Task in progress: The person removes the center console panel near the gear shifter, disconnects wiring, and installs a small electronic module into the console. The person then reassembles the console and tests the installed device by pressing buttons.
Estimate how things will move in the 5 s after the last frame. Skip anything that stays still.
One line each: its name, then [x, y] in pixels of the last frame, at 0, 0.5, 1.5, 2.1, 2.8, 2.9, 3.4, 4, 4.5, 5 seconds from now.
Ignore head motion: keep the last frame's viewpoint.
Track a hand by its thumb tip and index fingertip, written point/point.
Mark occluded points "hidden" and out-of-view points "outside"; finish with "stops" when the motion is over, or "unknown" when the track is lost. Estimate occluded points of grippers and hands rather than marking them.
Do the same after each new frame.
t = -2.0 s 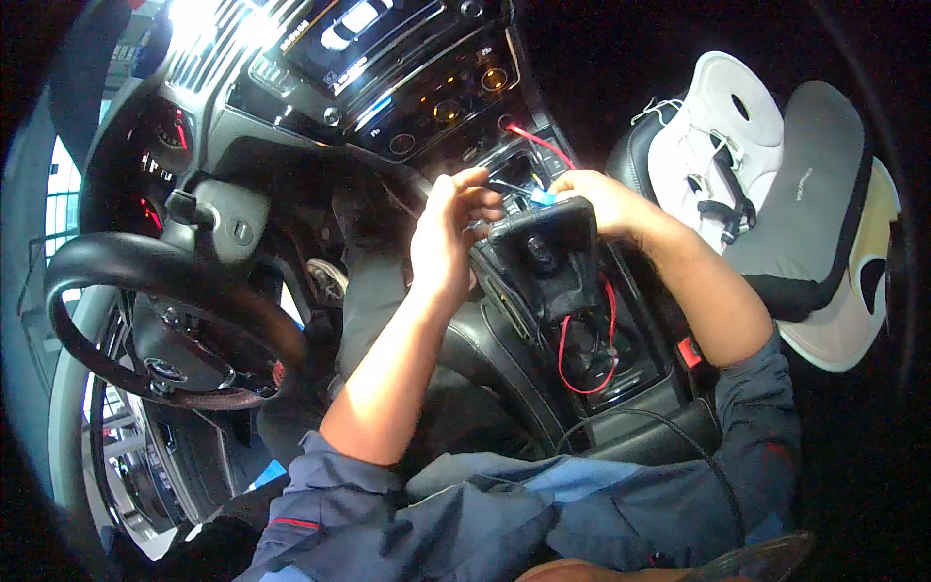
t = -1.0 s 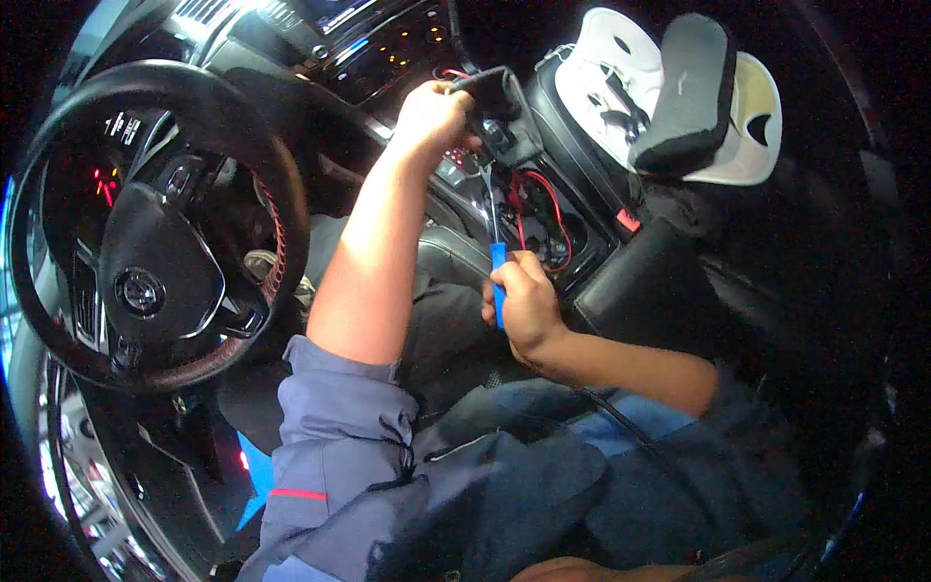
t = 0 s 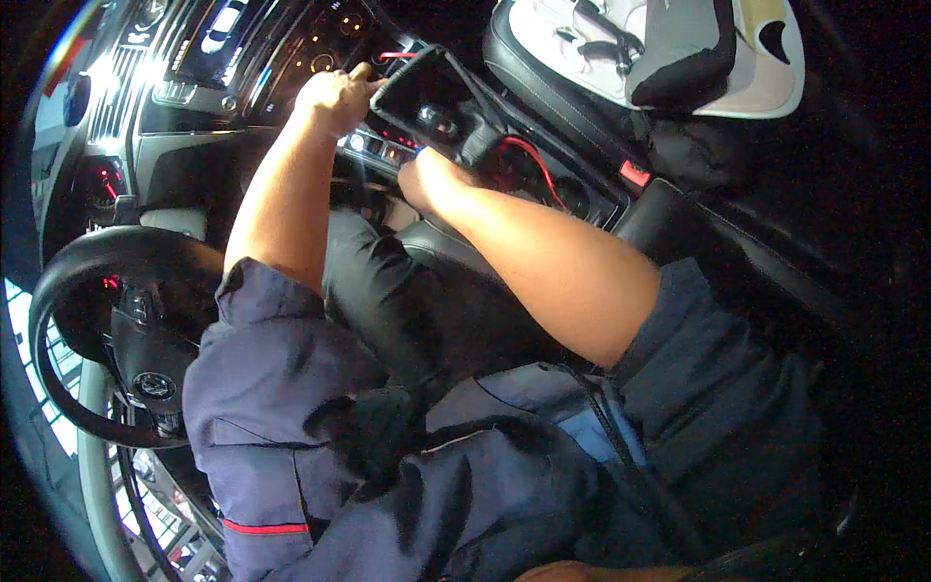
blue-handled metal pry tool: [432, 185] [411, 159] [437, 90] hidden hidden hidden hidden hidden hidden [414, 103]
left hand: [358, 99]/[377, 88] [372, 123]/[362, 122] [373, 112]/[352, 104] [359, 131]/[335, 111] [361, 130]/[338, 112] [360, 130]/[337, 113] [370, 122]/[339, 114] [378, 110]/[338, 111] [363, 126]/[338, 113] [361, 129]/[337, 113]
right hand: [411, 174]/[416, 177] [423, 216]/[424, 210] [452, 98]/[463, 90] [444, 97]/[432, 97] [436, 106]/[429, 103] [434, 106]/[429, 103] [425, 107]/[426, 112] [422, 112]/[413, 98] [433, 117]/[421, 102] [439, 118]/[423, 104]

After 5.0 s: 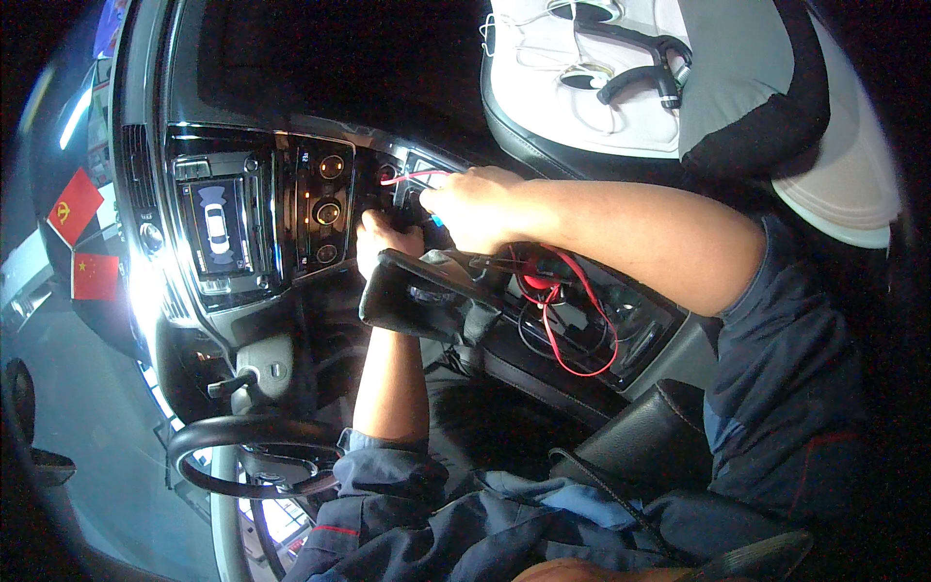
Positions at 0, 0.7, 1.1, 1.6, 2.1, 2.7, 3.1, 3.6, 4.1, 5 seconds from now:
left hand: [410, 228]/[381, 219] [410, 252]/[410, 237] [416, 237]/[400, 241] [419, 252]/[408, 233] [398, 230]/[391, 230] [405, 236]/[407, 227] [411, 242]/[403, 227] [431, 241]/[415, 242] [424, 232]/[412, 236] [423, 228]/[415, 236]
right hand: [463, 233]/[446, 215] [456, 235]/[450, 212] [452, 227]/[452, 214] [465, 245]/[453, 217] [465, 253]/[449, 219] [457, 257]/[450, 222] [443, 252]/[450, 222] [442, 252]/[448, 225] [441, 249]/[448, 227] [452, 239]/[453, 227]

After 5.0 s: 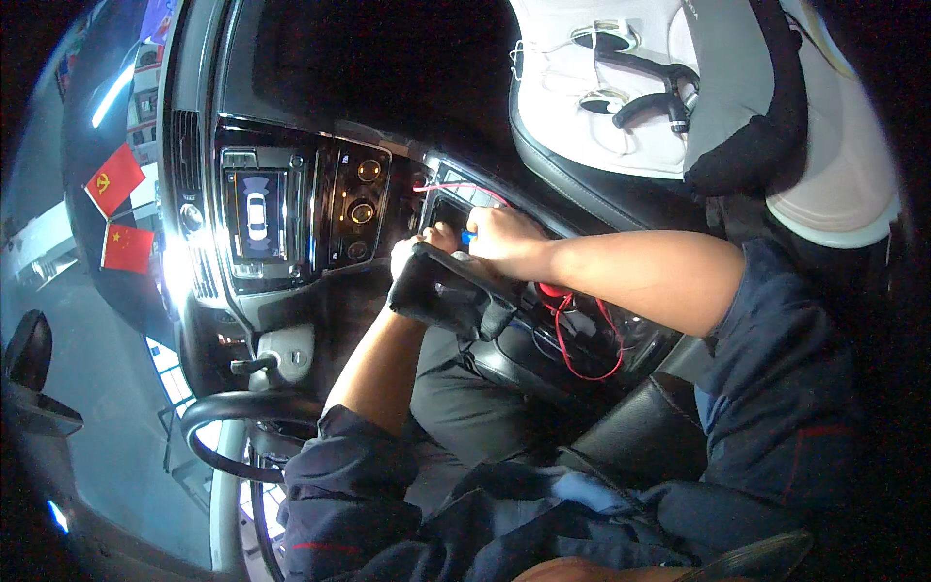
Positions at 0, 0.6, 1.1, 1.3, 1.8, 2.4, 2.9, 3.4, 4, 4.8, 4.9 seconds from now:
blue-handled metal pry tool: [465, 237] hidden hidden hidden [465, 236] [472, 235] [475, 230] [476, 233] [487, 228] [479, 218] [476, 218]
left hand: [448, 236]/[441, 243] [425, 242]/[420, 239] [426, 241]/[419, 239] [425, 248]/[416, 238] [443, 234]/[416, 224] [444, 235]/[422, 226] [445, 232]/[426, 224] [450, 229]/[428, 224] [450, 232]/[430, 226] [448, 228]/[427, 218] [449, 225]/[428, 216]
right hand: [476, 246]/[477, 236] [492, 256]/[489, 246] [473, 250]/[484, 242] [484, 262]/[488, 256] [467, 253]/[483, 241] [485, 241]/[492, 230] [491, 236]/[496, 224] [496, 248]/[494, 231] [499, 245]/[503, 222] [502, 226]/[503, 210] [500, 213]/[496, 202]

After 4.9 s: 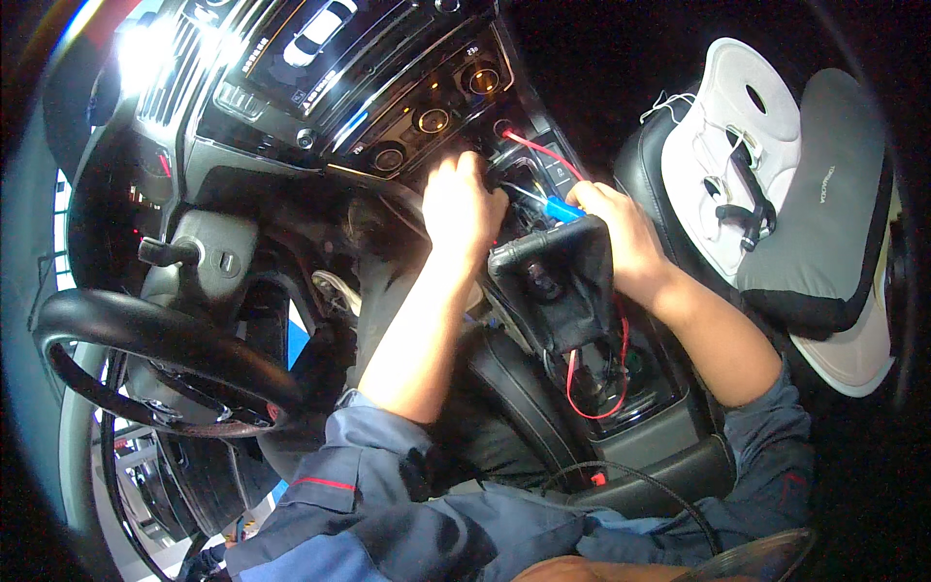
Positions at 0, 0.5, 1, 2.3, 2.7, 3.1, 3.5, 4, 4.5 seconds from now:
right hand: [579, 216]/[577, 203] [573, 236]/[584, 213] [571, 243]/[580, 220] [571, 237]/[587, 220] [570, 242]/[586, 225] [564, 240]/[579, 219] [563, 248]/[576, 225] [565, 247]/[576, 222] [570, 231]/[579, 213]

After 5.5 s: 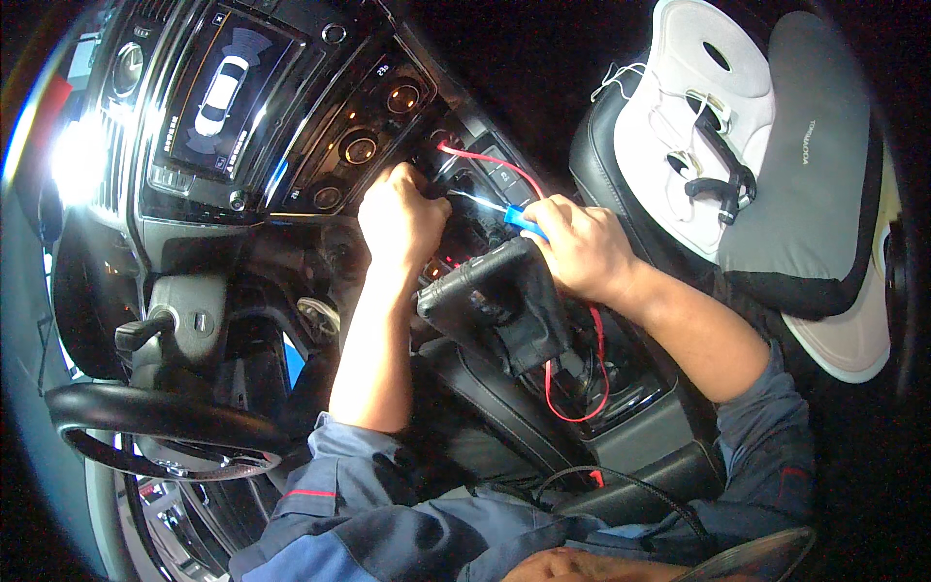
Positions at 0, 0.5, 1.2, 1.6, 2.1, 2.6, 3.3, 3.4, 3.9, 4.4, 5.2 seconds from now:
blue-handled metal pry tool: [508, 212] [515, 217] [523, 140] [412, 164] [363, 256] [373, 255] [353, 264] [352, 258] [359, 237] [359, 231] [354, 230]
left hand: [439, 205]/[416, 187] [429, 216]/[413, 195] [436, 265]/[429, 274] [418, 270]/[414, 270] [381, 289]/[380, 284] [383, 292]/[380, 294] [349, 267]/[335, 280] [347, 256]/[330, 275] [355, 235]/[333, 255] [353, 226]/[337, 231] [356, 229]/[329, 242]
right hand: [527, 235]/[533, 215] [542, 235]/[544, 206] [540, 190]/[537, 163] [418, 234]/[416, 205] [436, 235]/[420, 198] [416, 246]/[426, 194] [408, 251]/[432, 197] [408, 250]/[431, 198] [407, 244]/[432, 198] [406, 239]/[427, 190] [408, 242]/[429, 190]

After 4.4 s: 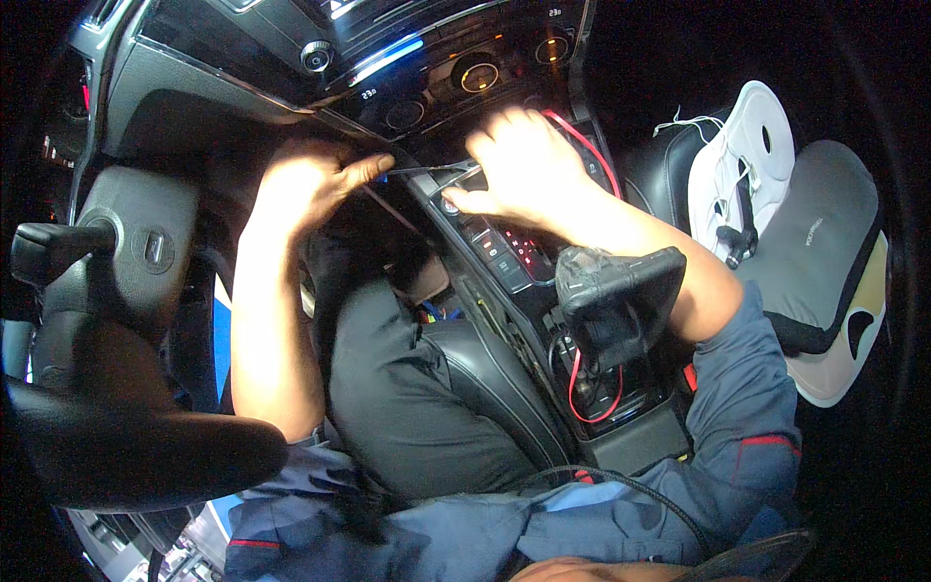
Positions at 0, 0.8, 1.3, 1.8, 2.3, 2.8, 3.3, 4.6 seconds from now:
blue-handled metal pry tool: [384, 173] [380, 171] [384, 169] [382, 169] [381, 170] [381, 170] [379, 169] [325, 318]
left hand: [387, 164]/[351, 167] [387, 169]/[340, 177] [382, 171]/[343, 175] [384, 171]/[341, 176] [383, 172]/[348, 165] [381, 171]/[348, 166] [381, 172]/[355, 157] [330, 348]/[318, 338]
right hand: [451, 198]/[488, 151] [449, 202]/[487, 152] [444, 200]/[491, 155] [440, 200]/[491, 155] [441, 194]/[492, 156] [441, 188]/[489, 155] [443, 186]/[489, 155] [507, 177]/[493, 153]

